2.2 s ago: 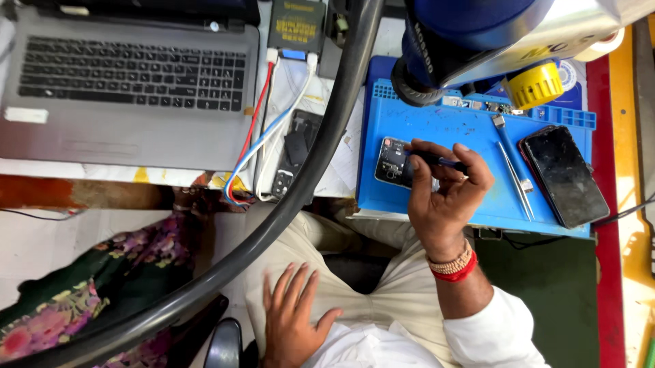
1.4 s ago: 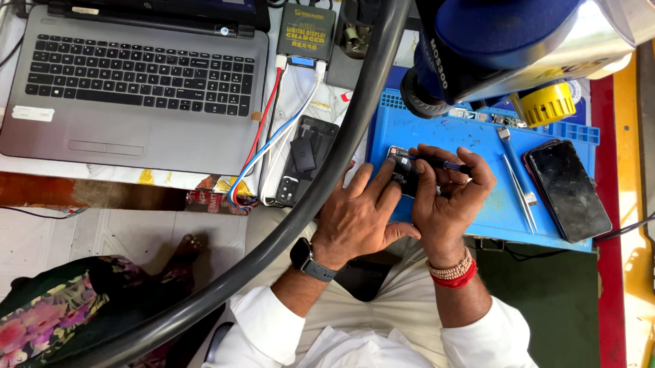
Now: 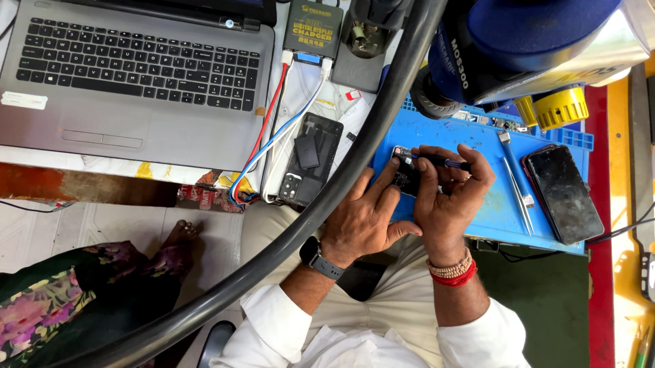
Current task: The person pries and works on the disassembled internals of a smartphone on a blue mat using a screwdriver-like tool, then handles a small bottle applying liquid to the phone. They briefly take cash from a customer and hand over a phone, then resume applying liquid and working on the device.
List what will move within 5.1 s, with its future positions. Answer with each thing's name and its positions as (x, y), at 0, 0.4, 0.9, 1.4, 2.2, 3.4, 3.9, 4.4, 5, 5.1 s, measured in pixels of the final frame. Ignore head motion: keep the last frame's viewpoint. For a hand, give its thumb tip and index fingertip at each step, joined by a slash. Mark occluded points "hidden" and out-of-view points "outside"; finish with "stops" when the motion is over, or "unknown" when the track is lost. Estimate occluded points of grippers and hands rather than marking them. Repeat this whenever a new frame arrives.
blue and black precision screwdriver: (440, 160) (437, 159) (422, 137) (422, 140) (421, 143) (456, 160) (537, 199) (534, 199) (532, 157) (532, 156)
opened smartphone with exposed internals: (412, 175) (413, 174) (413, 171) (415, 178) (413, 174) (430, 183) stops
left hand: (423, 232)/(388, 197) (423, 230)/(389, 195) (421, 216)/(403, 180) (402, 244)/(402, 201) (433, 266)/(433, 211) (412, 288)/(414, 260) (322, 323)/(296, 285) (409, 267)/(400, 243) (427, 234)/(410, 218) (427, 235)/(408, 220)
right hand: (425, 163)/(462, 150) (423, 160)/(460, 142) (415, 143)/(428, 102) (408, 143)/(431, 106) (405, 149)/(430, 113) (451, 156)/(487, 129) (532, 193)/(580, 184) (509, 195)/(588, 193) (513, 155)/(581, 135) (511, 154)/(577, 135)

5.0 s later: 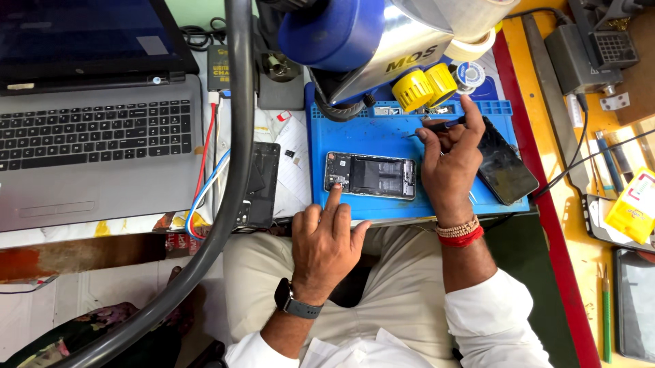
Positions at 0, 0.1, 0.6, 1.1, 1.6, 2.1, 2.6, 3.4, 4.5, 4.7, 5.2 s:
blue and black precision screwdriver: (438, 128) (438, 126) (438, 128) (449, 137) (469, 177) (462, 178) (459, 177) (461, 174) (456, 179) stops
left hand: (366, 220)/(345, 208) (367, 221)/(344, 211) (368, 227)/(345, 211) (371, 228)/(347, 209) (326, 296)/(306, 278) (308, 318)/(280, 297) stops
right hand: (425, 130)/(467, 98) (423, 129)/(464, 99) (425, 132)/(462, 102) (437, 138)/(482, 112) (457, 180)/(507, 158) (446, 182)/(491, 160) (444, 180)/(487, 159) (448, 175)/(492, 153) (443, 181)/(483, 159) stops

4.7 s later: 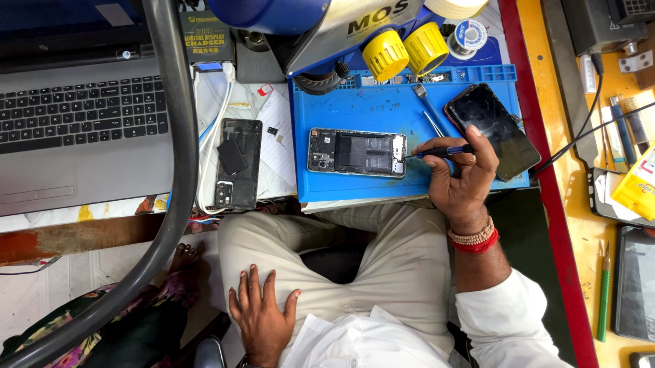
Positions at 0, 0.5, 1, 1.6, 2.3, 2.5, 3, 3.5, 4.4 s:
blue and black precision screwdriver: (440, 151) (440, 152) (438, 153) (429, 149) (418, 158) (407, 159) (413, 155) (420, 150) (411, 139)
right hand: (427, 157)/(468, 130) (428, 157)/(469, 129) (426, 158)/(465, 129) (427, 149)/(444, 118) (400, 156)/(416, 125) (403, 158)/(412, 122) (415, 151)/(421, 111) (403, 154)/(418, 112) (403, 150)/(418, 100)

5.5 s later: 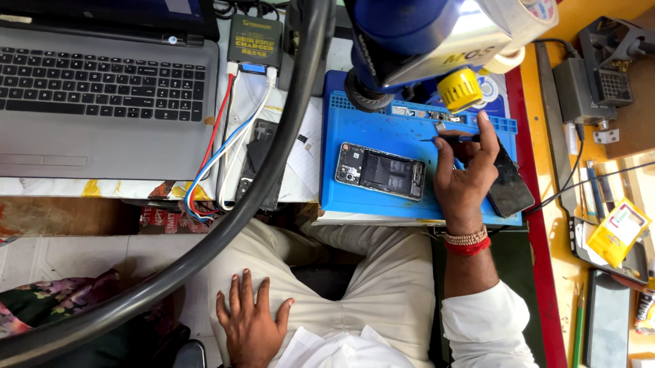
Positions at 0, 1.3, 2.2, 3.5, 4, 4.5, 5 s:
blue and black precision screwdriver: (452, 139) (473, 195) (466, 198) (445, 198) (441, 207) (451, 206) (449, 200)
left hand: (289, 300)/(264, 280) (295, 305)/(271, 283) (295, 305)/(271, 284) (293, 309)/(269, 288) (389, 278)/(391, 236) (403, 234)/(407, 199) (400, 232)/(406, 198)
right hand: (439, 139)/(483, 114) (460, 194)/(513, 178) (450, 196)/(501, 175) (443, 193)/(459, 166) (437, 201)/(458, 174) (438, 203)/(457, 179) (435, 199)/(453, 175)

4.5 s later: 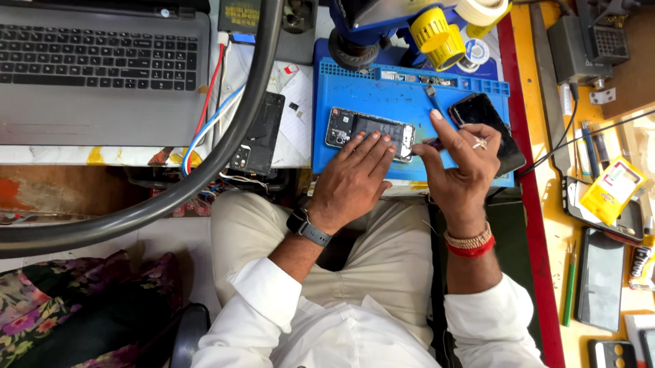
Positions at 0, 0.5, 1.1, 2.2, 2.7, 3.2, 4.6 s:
blue and black precision screwdriver: (430, 146) (428, 141) (445, 125) (423, 127) stops
black phone back cover: (261, 134) (261, 134) (261, 134) (249, 140) (235, 134) (220, 191) (331, 279)
small flat black rectangular piece: hidden hidden hidden hidden (276, 115) hidden (265, 137)
left hand: (389, 185)/(391, 148) (386, 181)/(390, 147) (382, 195)/(393, 162) (238, 159)/(245, 167) (217, 155)/(213, 177) (184, 202)/(181, 197) (310, 269)/(311, 265)
right hand: (418, 145)/(433, 115) (415, 141)/(428, 112) (445, 126)/(454, 130) (236, 139)/(212, 103) (260, 137)/(249, 89) (264, 157)/(272, 141) (355, 279)/(347, 274)

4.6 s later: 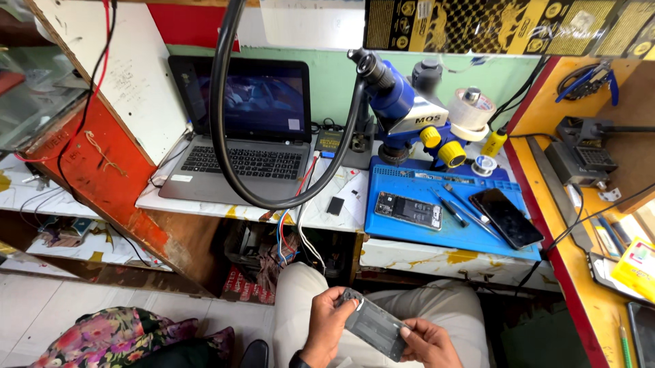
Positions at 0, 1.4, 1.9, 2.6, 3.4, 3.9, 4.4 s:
black phone back cover: (376, 325) (369, 312) (367, 311) (378, 279) (352, 272) (347, 280) (322, 282)
left hand: (358, 300)/(360, 299) (348, 287)/(360, 286) (352, 290)/(356, 284) (370, 267)/(372, 256) (343, 270)/(340, 260) (351, 270)/(349, 260) (337, 288)/(333, 272)
right hand: (397, 322)/(390, 321) (408, 321)/(376, 322) (403, 321)/(374, 321) (408, 297)/(376, 298) (448, 227)/(453, 220) (452, 238)/(447, 237) (290, 313)/(287, 294)

